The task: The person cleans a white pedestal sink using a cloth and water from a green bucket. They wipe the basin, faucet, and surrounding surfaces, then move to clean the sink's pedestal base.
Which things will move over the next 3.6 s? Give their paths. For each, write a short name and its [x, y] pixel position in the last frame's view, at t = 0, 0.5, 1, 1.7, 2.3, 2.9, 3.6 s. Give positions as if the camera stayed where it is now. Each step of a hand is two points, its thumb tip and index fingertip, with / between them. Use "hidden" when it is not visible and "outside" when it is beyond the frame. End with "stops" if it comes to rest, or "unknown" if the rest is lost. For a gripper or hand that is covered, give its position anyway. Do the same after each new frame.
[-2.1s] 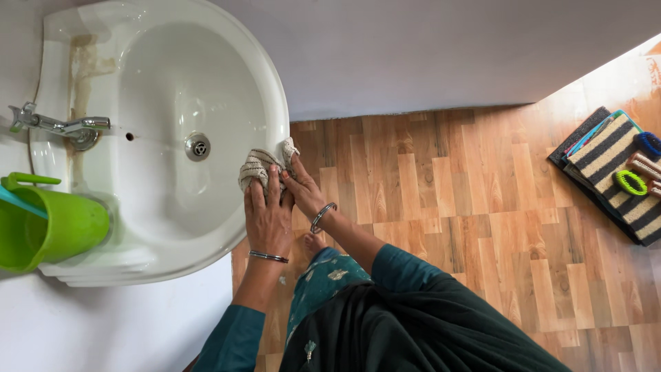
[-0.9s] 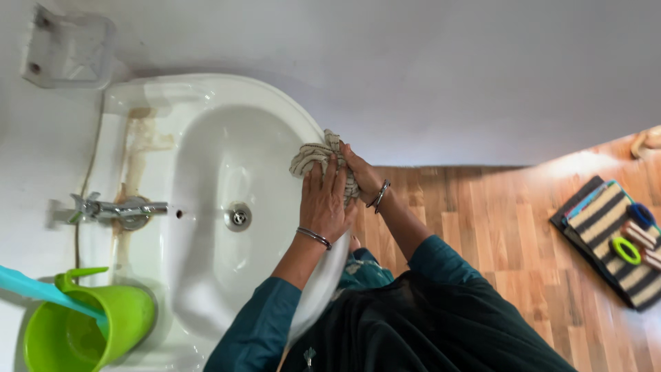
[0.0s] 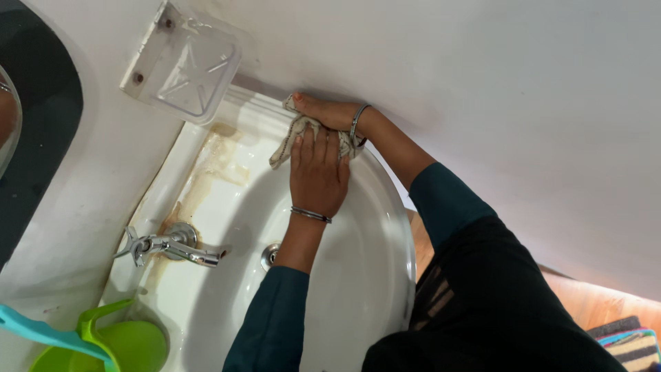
beige striped cloth: [306, 127] [287, 119] [317, 141] [376, 274] outside outside outside
left hand: [346, 158]/[332, 130] [303, 151]/[306, 125] [313, 174]/[324, 145] [408, 349]/[409, 321] outside outside outside
right hand: [293, 98]/[295, 99] [234, 87]/[235, 89] [293, 109]/[292, 118] [408, 279]/[390, 262] outside outside outside

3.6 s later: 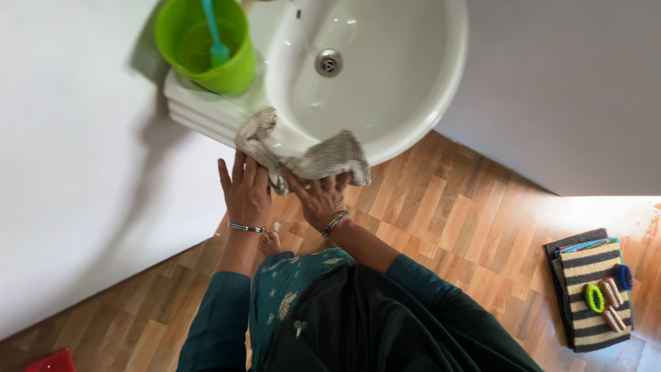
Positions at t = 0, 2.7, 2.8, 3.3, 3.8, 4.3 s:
beige striped cloth: [294, 160] [407, 169] [395, 158] [331, 120] [335, 121] [394, 142]
left hand: [264, 175]/[264, 167] [363, 164]/[371, 166] [359, 157]/[367, 160] [324, 121]/[308, 106] [332, 126]/[309, 122] [375, 147]/[374, 134]

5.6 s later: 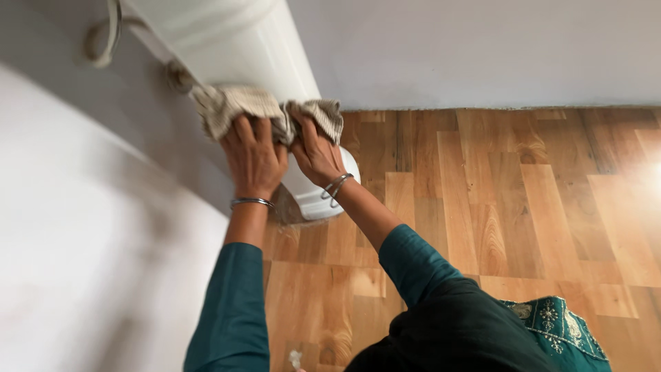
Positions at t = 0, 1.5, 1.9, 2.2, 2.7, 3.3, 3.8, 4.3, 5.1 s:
beige striped cloth: [268, 112] [329, 91] [362, 141] [375, 165] [372, 206] [350, 232] [305, 158] [266, 41] [320, 128]
left hand: [277, 140]/[264, 115] [341, 106]/[331, 93] [376, 149]/[373, 141] [383, 171]/[383, 154] [364, 215]/[368, 206] [346, 248]/[343, 238] [290, 178]/[287, 165] [257, 59]/[242, 30] [291, 140]/[292, 132]
right hand: [295, 143]/[292, 114] [354, 78]/[329, 84] [373, 146]/[353, 153] [383, 167]/[370, 176] [377, 205]/[391, 199] [334, 239]/[363, 218] [343, 159]/[340, 150] [296, 47]/[296, 31] [336, 121]/[339, 103]

